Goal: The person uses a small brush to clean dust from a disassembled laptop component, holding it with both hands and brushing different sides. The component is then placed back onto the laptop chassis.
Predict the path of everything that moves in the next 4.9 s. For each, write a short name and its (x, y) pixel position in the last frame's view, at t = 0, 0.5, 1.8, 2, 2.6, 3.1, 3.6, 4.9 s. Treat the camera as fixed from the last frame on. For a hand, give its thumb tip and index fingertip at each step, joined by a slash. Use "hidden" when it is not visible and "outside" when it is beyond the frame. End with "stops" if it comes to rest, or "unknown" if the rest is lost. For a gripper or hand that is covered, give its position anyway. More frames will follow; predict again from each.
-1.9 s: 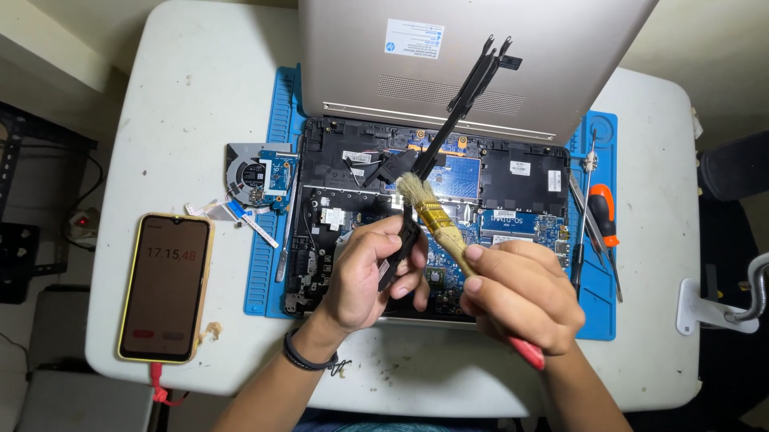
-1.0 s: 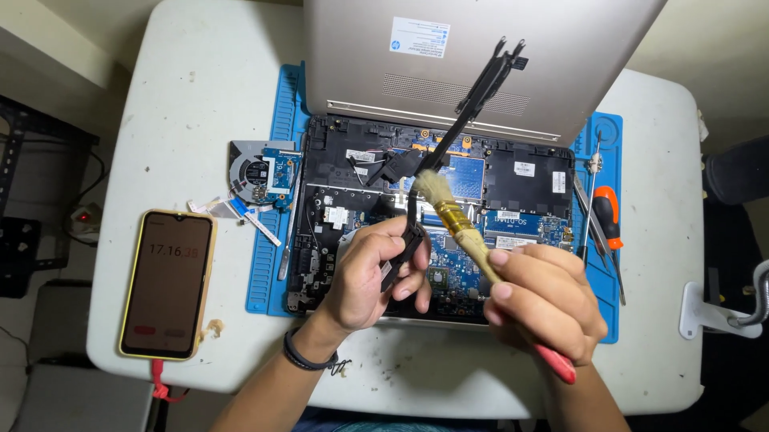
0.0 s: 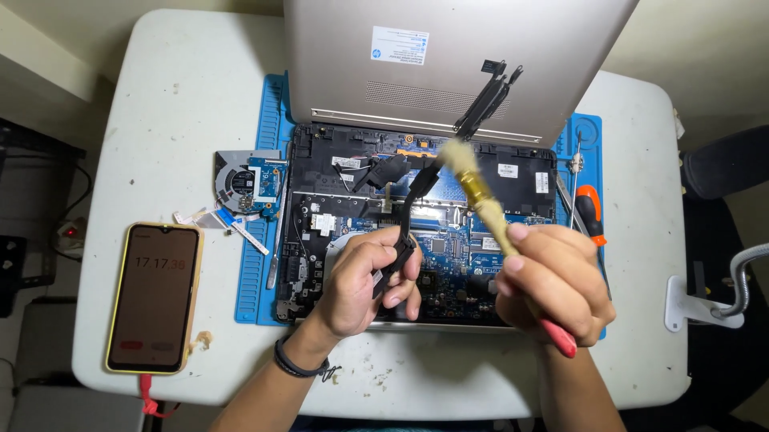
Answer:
small paintbrush with red-tipped wooden handle: (503, 240) (569, 219) (599, 216) (561, 225) (587, 232) (473, 285) (504, 284) (467, 231)
black laptop heatsink with heat pipe: (425, 180) (436, 185) (444, 189) (442, 188) (441, 190) (417, 165) (334, 159) (313, 181)
left hand: (396, 254)/(418, 277) (400, 259)/(414, 283) (400, 265)/(418, 288) (403, 266)/(420, 289) (402, 266)/(419, 289) (393, 251)/(419, 267) (386, 224)/(419, 209) (399, 230)/(418, 201)
right hand: (491, 282)/(511, 272) (567, 257)/(580, 250) (605, 262)/(623, 250) (561, 270)/(572, 260) (611, 267)/(625, 264) (494, 323)/(490, 306) (537, 313)/(528, 299) (416, 256)/(434, 231)

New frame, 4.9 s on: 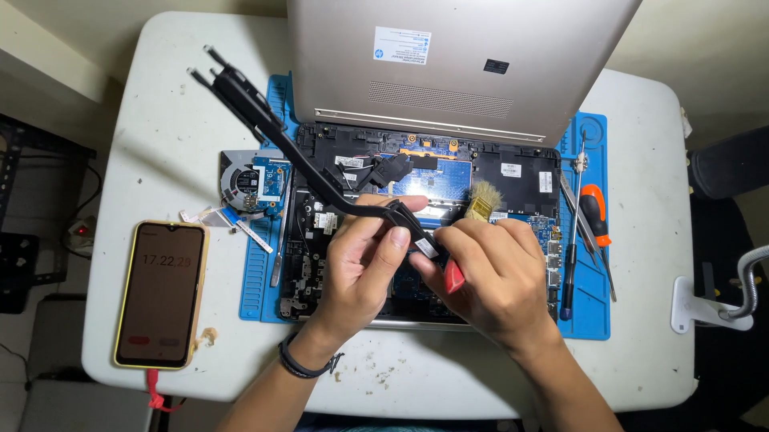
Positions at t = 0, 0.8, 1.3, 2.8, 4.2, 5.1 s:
small paintbrush with red-tipped wooden handle: (470, 230) (504, 239) (537, 240) (631, 228) (549, 238) (550, 248)
black laptop heatsink with heat pipe: (317, 180) (351, 181) (394, 166) (381, 213) stops
left hand: (402, 230)/(421, 201) (416, 244)/(427, 206) (348, 228)/(355, 212) (408, 222)/(389, 211) stops
right hand: (419, 255)/(437, 231) (483, 234)/(481, 223) (506, 223)/(498, 218) (665, 216)/(665, 211) (564, 233)/(572, 235) (570, 240)/(566, 250)

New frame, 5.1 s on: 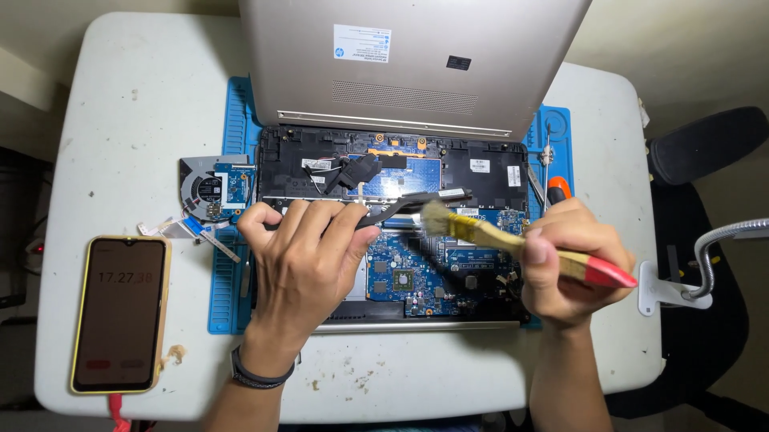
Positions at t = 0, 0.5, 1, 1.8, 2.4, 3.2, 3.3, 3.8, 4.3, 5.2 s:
small paintbrush with red-tipped wooden handle: (519, 246) (495, 254) (554, 252) (619, 243) (623, 225) (604, 240) (593, 246) (587, 226) (574, 221) (518, 193)
black laptop heatsink with heat pipe: (353, 222) (358, 223) (357, 221) (357, 226) (355, 228) (355, 226) (356, 224) (382, 244) (382, 246) (380, 219)
left hand: (381, 226)/(361, 217) (382, 230)/(363, 221) (385, 227)/(363, 218) (369, 233)/(366, 220) (358, 235)/(368, 224) (366, 231)/(367, 224) (368, 226)/(367, 222) (402, 250)/(394, 221) (406, 247)/(397, 223) (360, 231)/(378, 224)
right hand: (537, 237)/(535, 246) (501, 249)/(504, 257) (572, 239)/(565, 286) (677, 229)/(672, 242) (696, 209)/(661, 223) (651, 225)/(652, 241) (643, 237)/(643, 251) (636, 223)/(632, 225) (615, 215)/(613, 218) (508, 224)/(515, 177)

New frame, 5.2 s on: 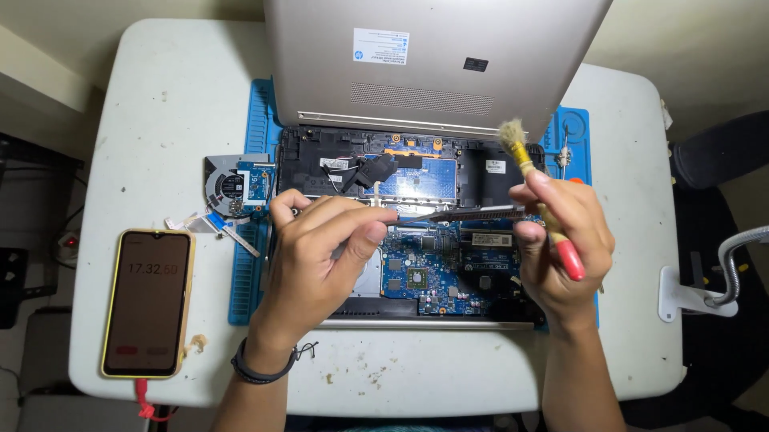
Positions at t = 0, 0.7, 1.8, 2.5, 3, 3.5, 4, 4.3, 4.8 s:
small paintbrush with red-tipped wooden handle: (538, 196) (560, 214) (592, 212) (555, 213) (530, 223) (513, 233) (480, 235) (522, 221) (486, 196)
black laptop heatsink with heat pipe: (399, 218) (414, 202) (466, 175) (428, 189) (388, 210) (372, 207) (347, 188) (320, 174) (394, 188)
left hand: (380, 230)/(397, 223) (338, 205)/(382, 187) (334, 247)/(389, 211) (390, 232)/(407, 217) (385, 234)/(388, 221) (368, 224)/(378, 210) (340, 207)/(347, 198) (305, 183)/(308, 183) (380, 180)/(384, 185)
right hand: (528, 227)/(535, 180) (560, 202)/(543, 197) (612, 185)/(591, 186) (574, 205)/(560, 197) (531, 240)/(523, 229) (495, 266)/(495, 256) (452, 275)/(458, 258) (517, 232)/(511, 237) (483, 191)/(488, 193)

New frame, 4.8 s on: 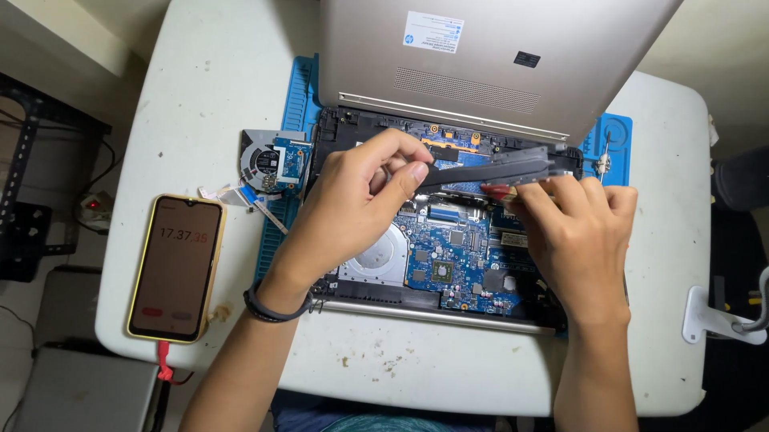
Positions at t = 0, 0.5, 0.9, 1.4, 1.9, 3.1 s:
black laptop heatsink with heat pipe: (435, 176) (434, 200) (435, 227) (433, 229) (422, 226) (463, 267)
left hand: (422, 167)/(424, 173) (417, 191)/(422, 197) (421, 213)/(424, 217) (427, 216)/(429, 218) (427, 229)/(428, 218) (443, 273)/(438, 256)
right hand: (517, 190)/(523, 192) (547, 208)/(519, 170) (466, 253)/(477, 213) (455, 233)/(455, 224) (444, 223)/(450, 222) (518, 257)/(513, 249)

